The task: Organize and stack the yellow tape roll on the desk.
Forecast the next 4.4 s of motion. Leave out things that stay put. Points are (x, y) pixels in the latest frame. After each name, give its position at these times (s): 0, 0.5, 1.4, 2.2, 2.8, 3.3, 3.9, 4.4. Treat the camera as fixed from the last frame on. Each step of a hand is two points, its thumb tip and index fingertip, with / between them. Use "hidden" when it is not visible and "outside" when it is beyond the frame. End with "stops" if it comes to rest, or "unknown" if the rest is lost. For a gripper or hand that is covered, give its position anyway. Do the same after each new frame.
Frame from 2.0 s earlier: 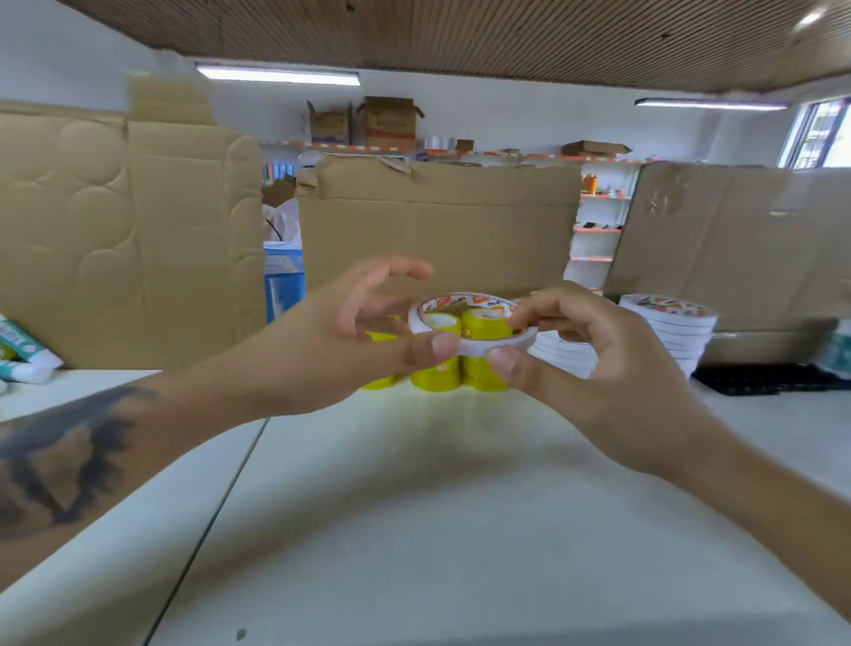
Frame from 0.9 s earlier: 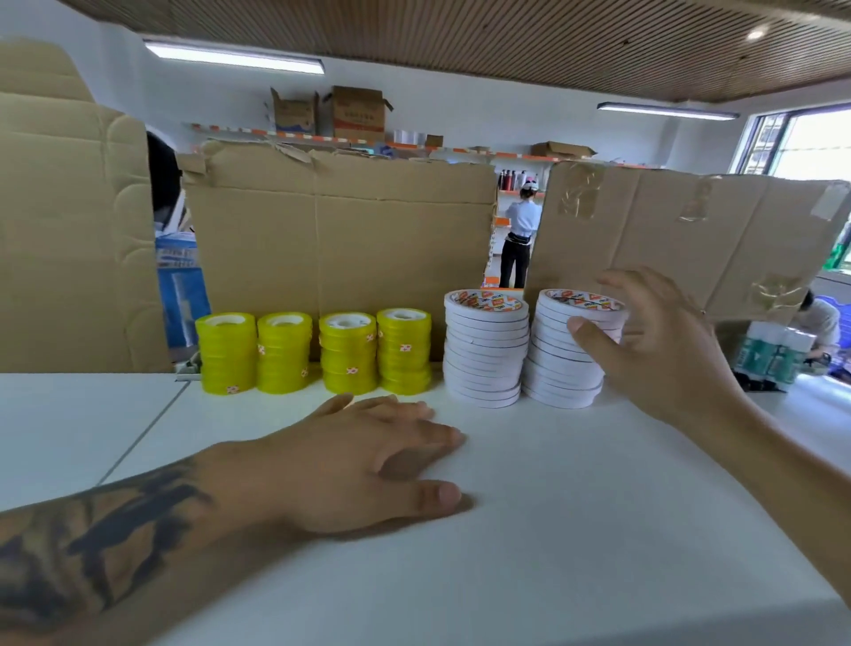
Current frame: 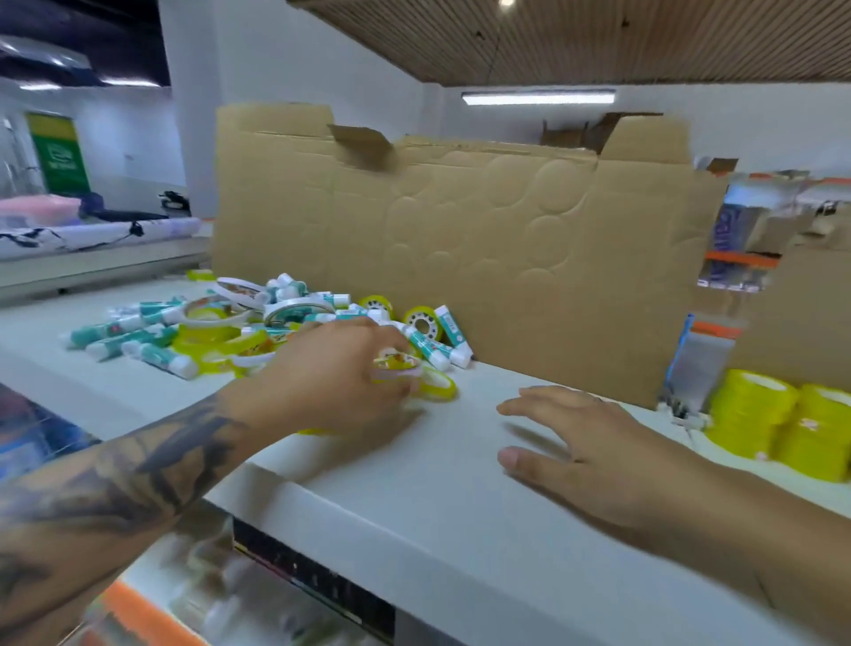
white tape roll: (396, 365) (382, 368) (734, 421) outside outside outside stops
left hand: (421, 380)/(411, 352) (382, 376)/(365, 371) (772, 473)/(739, 446) outside outside outside (472, 408)/(454, 365) (440, 398)/(442, 365)
right hand: (504, 448)/(494, 401) (412, 400)/(426, 368) (850, 470)/(808, 402) outside outside outside (556, 458)/(525, 402) (470, 437)/(471, 401)

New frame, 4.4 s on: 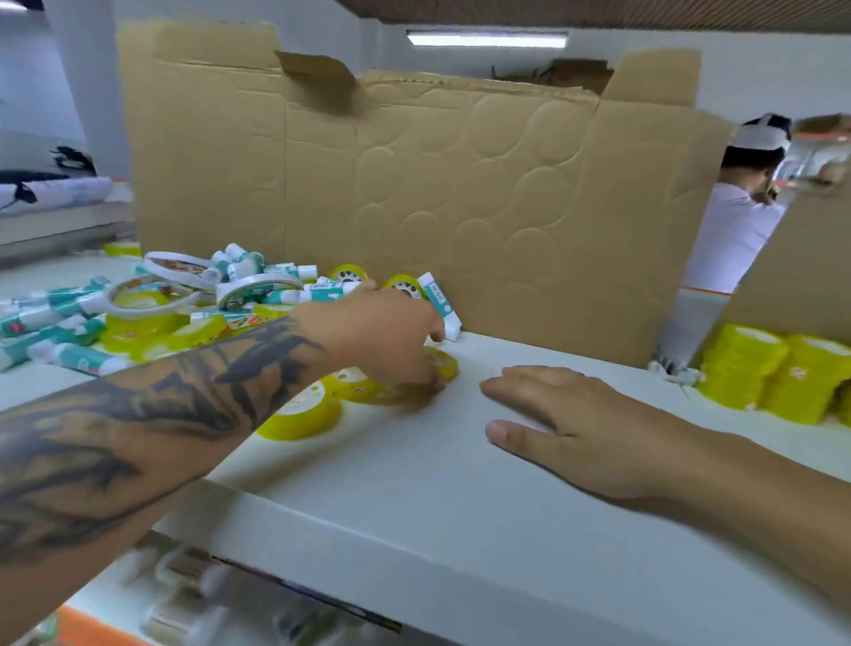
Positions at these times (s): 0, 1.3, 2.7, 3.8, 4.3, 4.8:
yellow tape roll: (433, 365) outside hidden outside stops
yellow tape roll: hidden hidden (418, 361) (608, 357) outside outside
left hand: (445, 379)/(440, 340) outside (454, 384)/(430, 329) (595, 379)/(599, 364) outside outside
right hand: (495, 423)/(480, 378) outside (570, 373)/(534, 335) (670, 387)/(643, 349) outside outside

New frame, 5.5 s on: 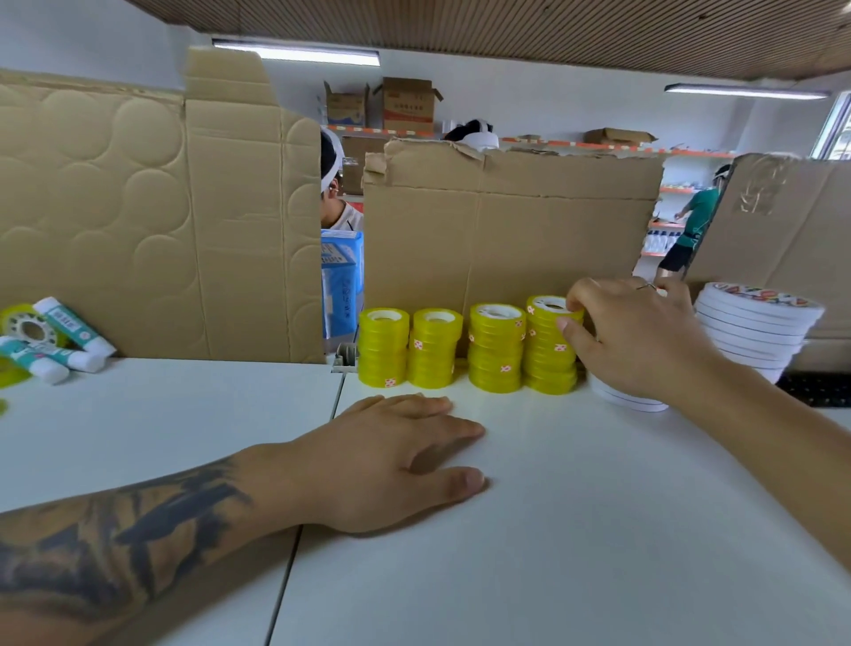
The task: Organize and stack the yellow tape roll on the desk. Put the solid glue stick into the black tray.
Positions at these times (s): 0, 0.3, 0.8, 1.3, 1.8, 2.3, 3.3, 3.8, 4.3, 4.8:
white tape roll: outside outside outside outside (15, 360) (564, 378) (676, 292) (655, 295) (663, 296) (663, 296)
left hand: (480, 478)/(487, 420) (421, 449)/(415, 420) outside outside (88, 361)/(107, 369) (591, 408)/(551, 409) (706, 498)/(646, 424) (686, 499)/(636, 425) (506, 439)/(489, 395) (62, 400)/(66, 376)
right hand: (565, 317)/(579, 316) (508, 313)/(508, 298) (144, 387)/(143, 352) outside (149, 369)/(196, 331) (598, 389)/(574, 364) (697, 291)/(692, 280) (695, 302)/(682, 309) (567, 354)/(548, 334) (160, 439)/(168, 392)

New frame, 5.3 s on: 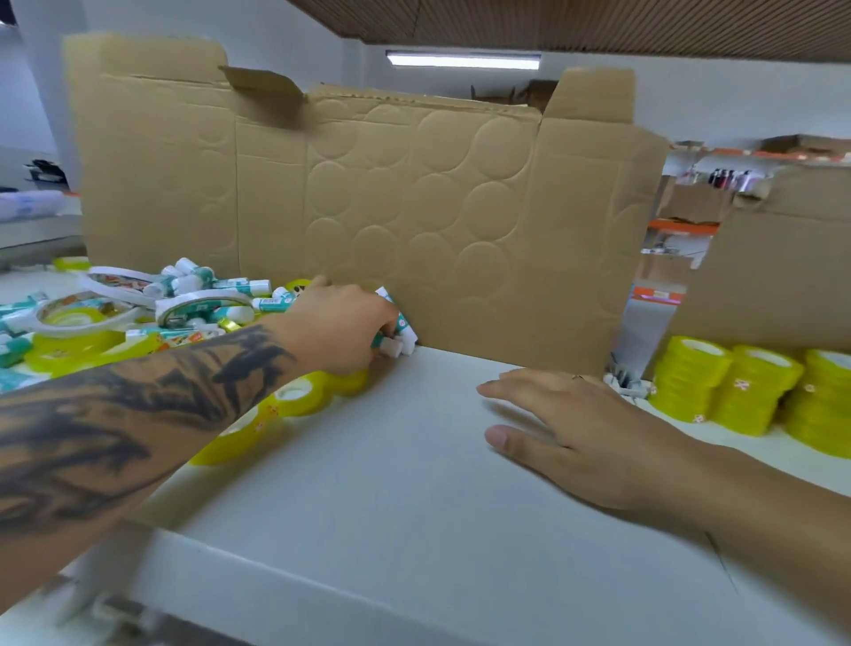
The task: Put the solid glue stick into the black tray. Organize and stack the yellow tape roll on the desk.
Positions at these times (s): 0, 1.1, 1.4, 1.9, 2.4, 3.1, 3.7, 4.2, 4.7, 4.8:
green and white glue stick: (383, 344) outside outside outside outside outside outside hidden hidden hidden
left hand: (374, 343)/(380, 333) outside outside outside outside outside outside (837, 526)/(712, 435) (356, 386)/(339, 364) (353, 384)/(338, 364)
right hand: (492, 428)/(477, 382) outside unknown

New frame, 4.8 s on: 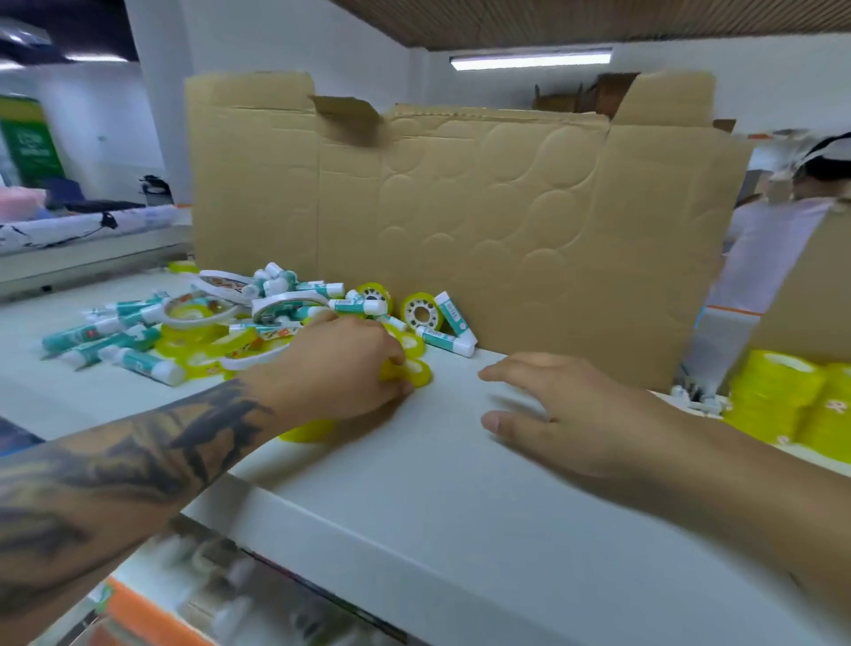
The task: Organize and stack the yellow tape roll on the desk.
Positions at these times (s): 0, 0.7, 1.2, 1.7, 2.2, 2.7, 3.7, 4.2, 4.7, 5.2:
yellow tape roll: (406, 373) (584, 380) outside outside outside outside stops
yellow tape roll: hidden hidden hidden (363, 383) (363, 383) (363, 383) (363, 383) (546, 410) outside outside
left hand: (415, 380)/(401, 362) (568, 419)/(563, 358) (799, 479)/(804, 406) outside/(814, 464) (849, 540)/(803, 464) (789, 506)/(716, 460) (339, 419)/(311, 369) (564, 461)/(580, 365) outside outside
right hand: (488, 414)/(479, 370) (613, 412)/(616, 371) outside/(842, 448) outside outside outside (476, 465)/(455, 410) (667, 451)/(631, 394) outside outside

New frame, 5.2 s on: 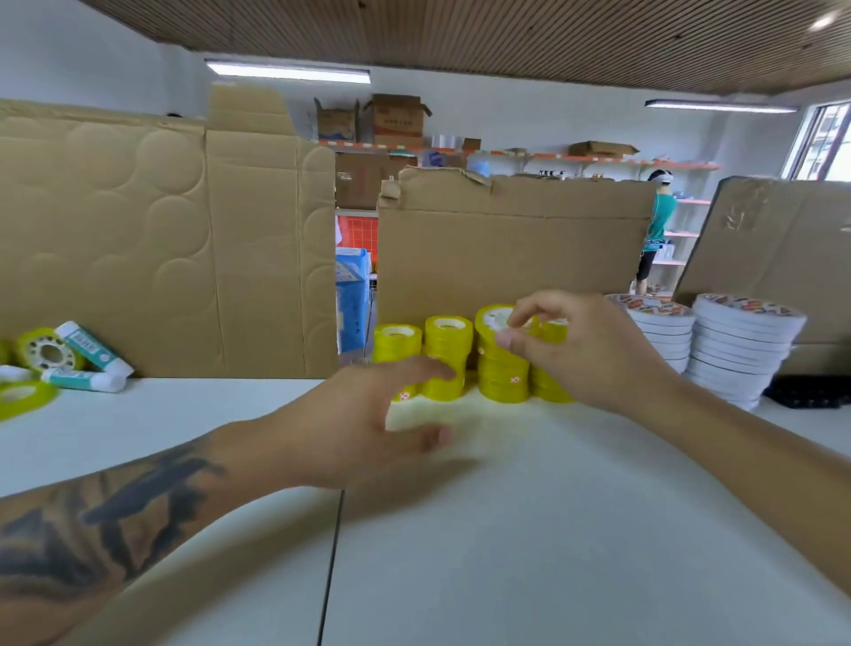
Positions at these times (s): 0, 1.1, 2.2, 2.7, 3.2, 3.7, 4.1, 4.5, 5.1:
yellow tape roll: hidden outside (58, 461) (401, 401) (560, 302) (555, 318) hidden hidden hidden
left hand: (459, 432)/(460, 370) (172, 457)/(174, 413) (58, 492)/(87, 365) (391, 430)/(418, 322) (476, 491)/(476, 420) (473, 495)/(473, 426) (418, 457)/(415, 408) (148, 427)/(140, 389) outside
right hand: (496, 334)/(510, 333) (260, 413)/(271, 376) (105, 505)/(113, 432) (417, 423)/(409, 401) (559, 310)/(572, 307) (569, 317)/(579, 324) (517, 323)/(507, 309) (243, 420)/(239, 390) (64, 477)/(64, 440)

